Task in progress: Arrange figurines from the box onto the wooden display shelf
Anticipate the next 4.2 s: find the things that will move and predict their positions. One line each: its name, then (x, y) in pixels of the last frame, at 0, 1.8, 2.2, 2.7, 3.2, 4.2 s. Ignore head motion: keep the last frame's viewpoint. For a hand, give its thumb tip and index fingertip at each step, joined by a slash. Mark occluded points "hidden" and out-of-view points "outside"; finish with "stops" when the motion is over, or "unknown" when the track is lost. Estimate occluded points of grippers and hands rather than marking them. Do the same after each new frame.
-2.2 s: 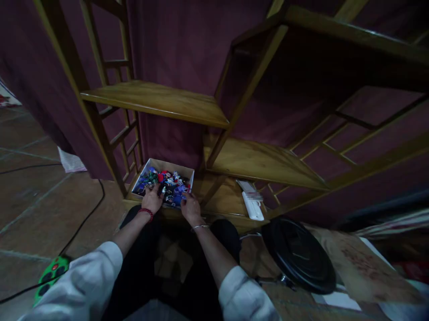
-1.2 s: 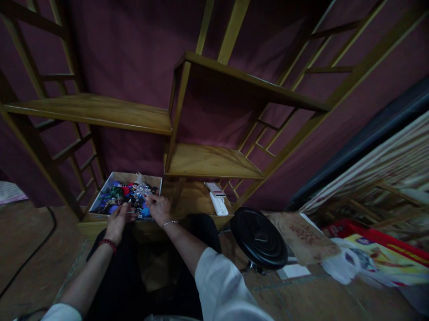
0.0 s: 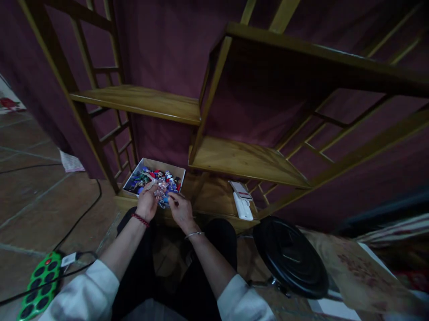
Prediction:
clear crystal deer figurine: (160, 191) (171, 208) (167, 202) (173, 203) (178, 203) (179, 202)
left hand: (160, 184)/(160, 182) (172, 199)/(172, 195) (171, 196)/(171, 193) (171, 198)/(175, 195) (176, 203)/(180, 199) (177, 197)/(179, 191)
right hand: (169, 198)/(165, 194) (174, 199)/(170, 202) (169, 210)/(171, 200) (178, 208)/(173, 204) (186, 207)/(180, 205) (185, 207)/(180, 201)

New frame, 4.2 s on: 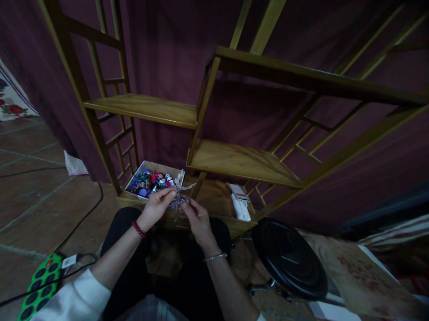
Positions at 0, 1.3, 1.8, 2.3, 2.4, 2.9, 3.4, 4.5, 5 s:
clear crystal deer figurine: (178, 200) (196, 183) (223, 164) (231, 160) (231, 157) (236, 153) (241, 153) (236, 166) (247, 168)
left hand: (176, 194)/(178, 190) (191, 191)/(192, 180) (218, 176)/(217, 164) (228, 173)/(226, 160) (232, 170)/(227, 158) (236, 167)/(232, 157) (237, 166)/(234, 160) (225, 175)/(225, 170) (235, 175)/(234, 175)
right hand: (183, 203)/(179, 198) (207, 186)/(199, 180) (235, 170)/(224, 160) (239, 163)/(229, 154) (240, 161)/(229, 153) (241, 160)/(232, 153) (243, 164)/(240, 152) (237, 174)/(235, 164) (249, 174)/(242, 167)

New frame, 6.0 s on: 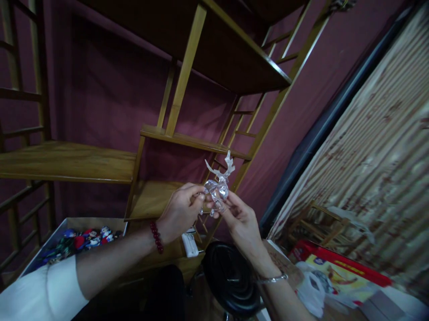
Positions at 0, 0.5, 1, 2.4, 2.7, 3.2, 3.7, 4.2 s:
clear crystal deer figurine: (217, 189) (243, 160) (248, 148) (232, 132) stops
left hand: (205, 196)/(213, 193) (229, 166)/(234, 170) (236, 153)/(236, 155) (234, 136)/(234, 133) stops
right hand: (216, 202)/(211, 191) (243, 170)/(237, 164) (247, 156)/(242, 152) (229, 137)/(236, 135) (225, 137)/(234, 135) (224, 139)/(231, 135) stops

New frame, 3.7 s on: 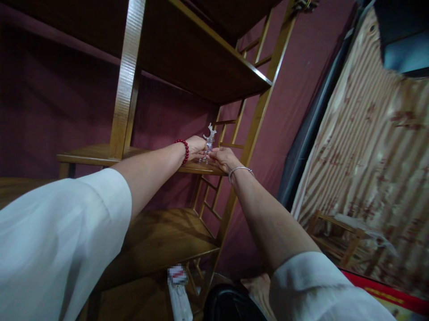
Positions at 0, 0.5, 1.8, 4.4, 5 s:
left hand: (213, 153)/(213, 147) (214, 152)/(214, 147) (217, 156)/(216, 150) (207, 158)/(212, 157) (183, 220)/(187, 228)

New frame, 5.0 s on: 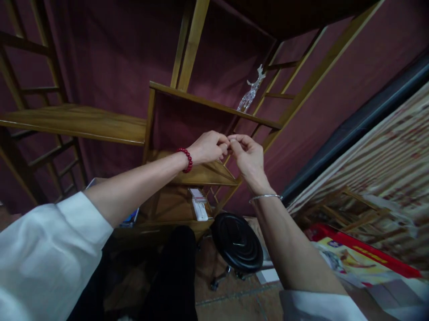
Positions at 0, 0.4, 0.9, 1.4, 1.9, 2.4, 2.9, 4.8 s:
dark green and brown creature figurine: hidden hidden (88, 198) (88, 198) (88, 198) (88, 198) (88, 198) (103, 196)
left hand: (226, 149)/(228, 156) (184, 191)/(188, 198) (155, 214)/(160, 218) (124, 225)/(131, 224) (101, 218)/(97, 206) (100, 210)/(101, 204) (94, 208)/(97, 203) (97, 203)/(97, 201)
right hand: (230, 141)/(227, 140) (187, 189)/(184, 188) (160, 212)/(157, 209) (131, 223)/(124, 217) (122, 229)/(117, 224) (125, 230)/(117, 231) (124, 229)/(117, 232) unknown

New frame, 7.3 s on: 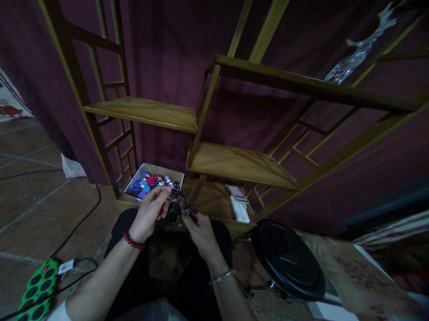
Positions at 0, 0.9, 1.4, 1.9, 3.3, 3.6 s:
dark green and brown creature figurine: (177, 208) (181, 209) (188, 202) (193, 197) (239, 181) (254, 180)
left hand: (170, 188)/(171, 193) (171, 192)/(175, 188) (176, 195)/(178, 191) (186, 200)/(185, 190) (234, 190)/(224, 183) (249, 192)/(240, 184)
right hand: (183, 214)/(179, 216) (193, 204)/(188, 210) (197, 197)/(194, 193) (200, 186)/(198, 180) (242, 184)/(249, 172) (262, 181)/(265, 172)

